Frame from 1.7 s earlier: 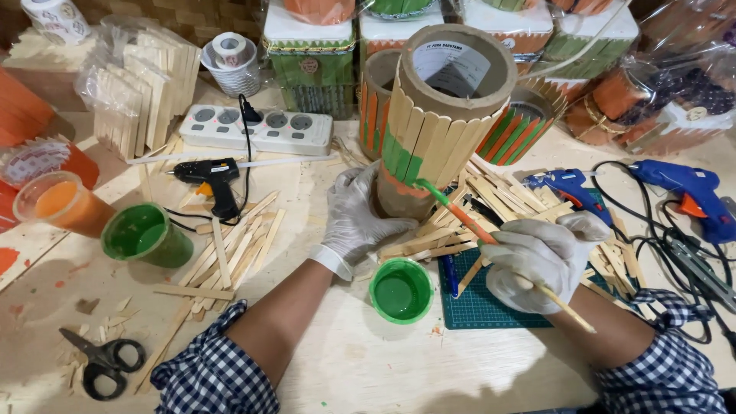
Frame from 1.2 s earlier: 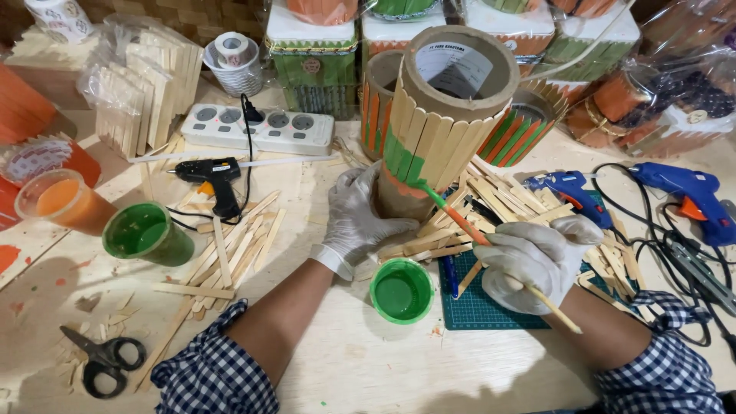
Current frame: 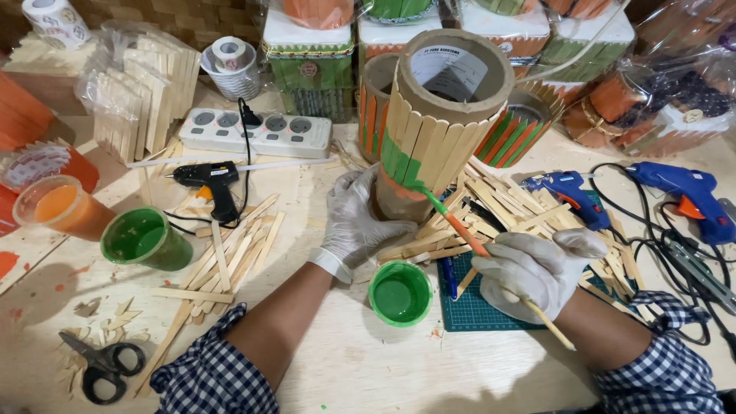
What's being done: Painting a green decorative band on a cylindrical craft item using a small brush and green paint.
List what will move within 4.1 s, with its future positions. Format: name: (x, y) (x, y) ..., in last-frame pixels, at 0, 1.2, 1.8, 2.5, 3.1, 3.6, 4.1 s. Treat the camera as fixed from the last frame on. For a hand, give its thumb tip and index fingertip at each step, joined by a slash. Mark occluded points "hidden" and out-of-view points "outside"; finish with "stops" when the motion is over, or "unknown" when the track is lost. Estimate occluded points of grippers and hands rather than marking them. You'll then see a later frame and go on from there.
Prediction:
small orange-handled paintbrush: (489, 258) (489, 266) (479, 274) (482, 257) (472, 265) stops
right hand: (499, 302)/(478, 268) (492, 302)/(472, 265) (488, 292)/(469, 273) (489, 281)/(471, 263) (473, 281)/(463, 276) (474, 288)/(460, 279) (493, 295)/(464, 271)

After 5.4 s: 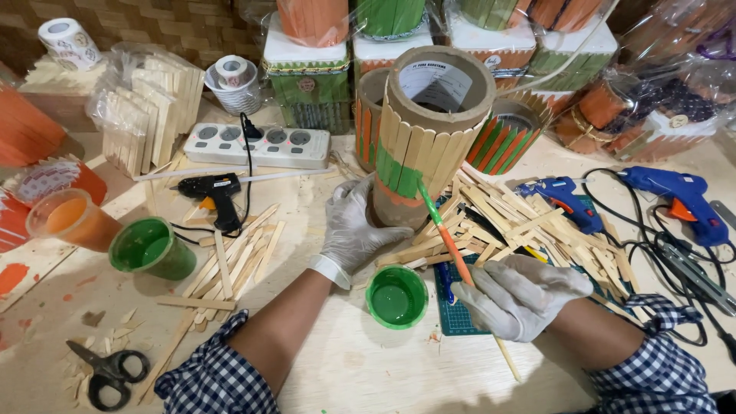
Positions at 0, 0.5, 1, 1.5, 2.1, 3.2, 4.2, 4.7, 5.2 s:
small orange-handled paintbrush: (465, 275) (465, 282) (464, 282) (456, 276) (509, 298) (466, 291) (514, 242) (506, 247) (497, 251)
right hand: (500, 304)/(467, 287) (494, 305)/(465, 288) (470, 312)/(456, 295) (463, 310)/(452, 280) (535, 319)/(500, 298) (465, 296)/(442, 293) (544, 269)/(508, 245) (518, 277)/(483, 247) (518, 283)/(484, 257)

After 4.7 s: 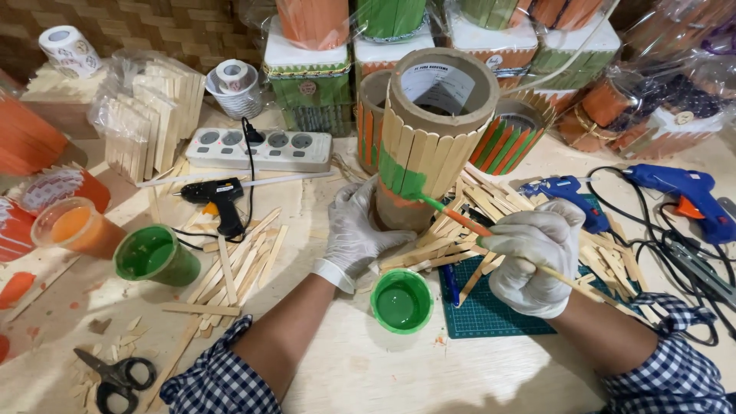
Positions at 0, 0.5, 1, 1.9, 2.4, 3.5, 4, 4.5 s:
small orange-handled paintbrush: (508, 246) (500, 250) (509, 256) (490, 252) (504, 249) (457, 283) (448, 283) (460, 254)
right hand: (521, 275)/(485, 246) (521, 282)/(486, 256) (538, 298)/(497, 267) (504, 286)/(478, 259) (525, 292)/(490, 257) (467, 283)/(445, 283) (456, 283)/(432, 281) (483, 234)/(459, 253)

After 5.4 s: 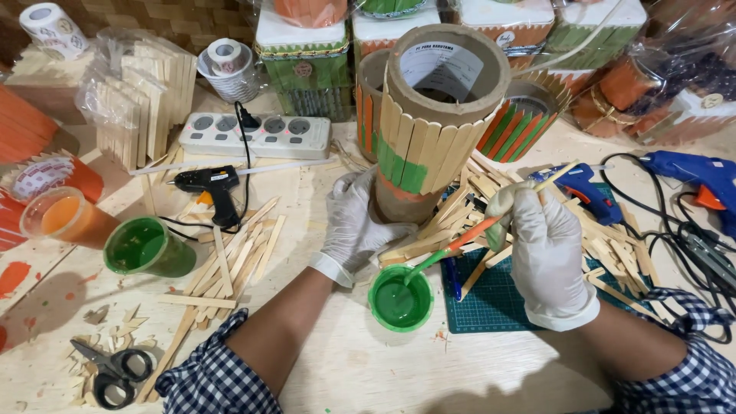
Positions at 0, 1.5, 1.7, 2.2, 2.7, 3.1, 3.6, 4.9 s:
small orange-handled paintbrush: (485, 225) (544, 243) (533, 236) (537, 245) (542, 236) (535, 241) (548, 253) (539, 239)
left hand: (398, 178)/(381, 165) (385, 188)/(389, 159) (406, 210)/(391, 161) (415, 220)/(392, 163) (420, 224)/(394, 161) stops
right hand: (518, 188)/(489, 215) (587, 265)/(544, 246) (566, 253)/(528, 237) (572, 264)/(535, 252) (584, 267)/(538, 247) (564, 268)/(526, 244) (585, 283)/(532, 257) (583, 270)/(535, 244)

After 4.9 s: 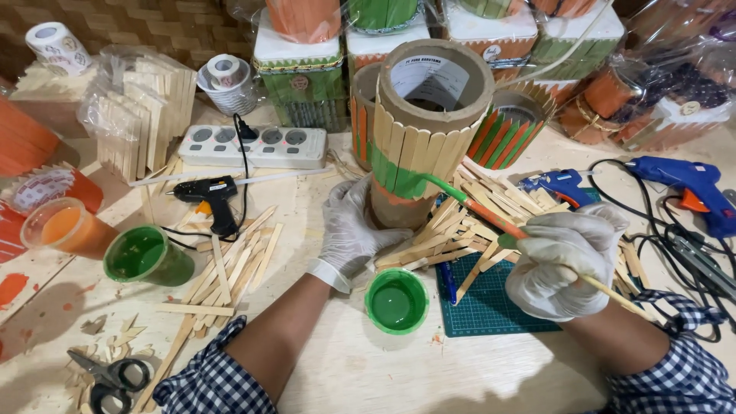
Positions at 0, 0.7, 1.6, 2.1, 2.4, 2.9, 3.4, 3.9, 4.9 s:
small orange-handled paintbrush: (527, 239) (537, 241) (543, 252) (517, 257) (522, 247) (526, 252) (522, 260) (513, 259) (515, 245)
left hand: (411, 234)/(381, 170) (411, 235)/(385, 172) (409, 238)/(381, 172) (411, 235)/(384, 176) (411, 237)/(383, 173) (411, 235)/(383, 175) (407, 237)/(386, 184) (397, 216)/(382, 173) (403, 241)/(383, 188)
right hand: (568, 268)/(524, 244) (582, 272)/(535, 247) (587, 284)/(539, 262) (551, 275)/(503, 263) (568, 273)/(509, 250) (558, 278)/(512, 256) (556, 301)/(511, 272) (537, 279)/(494, 261) (543, 280)/(503, 253)

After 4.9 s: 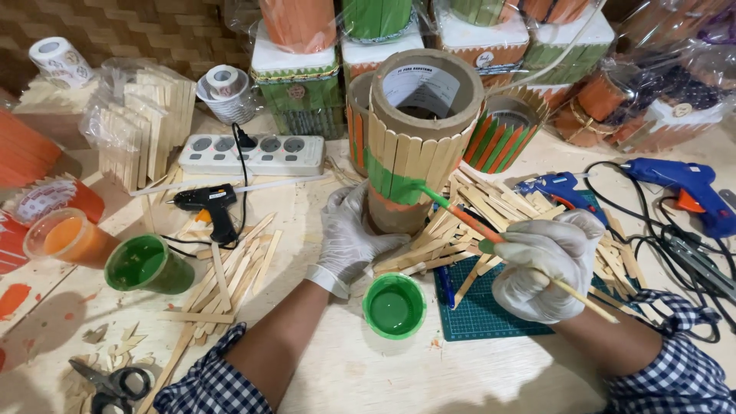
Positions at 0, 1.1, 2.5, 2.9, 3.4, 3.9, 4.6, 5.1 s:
small orange-handled paintbrush: (508, 246) (515, 258) (690, 302) (655, 219) (645, 192) (734, 200) (671, 187) (596, 251)
tall cardboard tube covered with popsicle sticks: (412, 147) (408, 146) (423, 160) (415, 144) (432, 154) (412, 193) (404, 163) (413, 156)
left hand: (401, 244)/(380, 193) (407, 241)/(378, 180) (422, 253)/(372, 185) (360, 232)/(317, 199) (163, 153)/(190, 147) outside (419, 244)/(376, 186) (440, 243)/(393, 171)
right hand: (536, 280)/(498, 254) (546, 276)/(505, 266) outside/(690, 305) (719, 233)/(682, 221) (704, 199)/(681, 193) outside outside/(703, 184) (620, 264)/(577, 245)

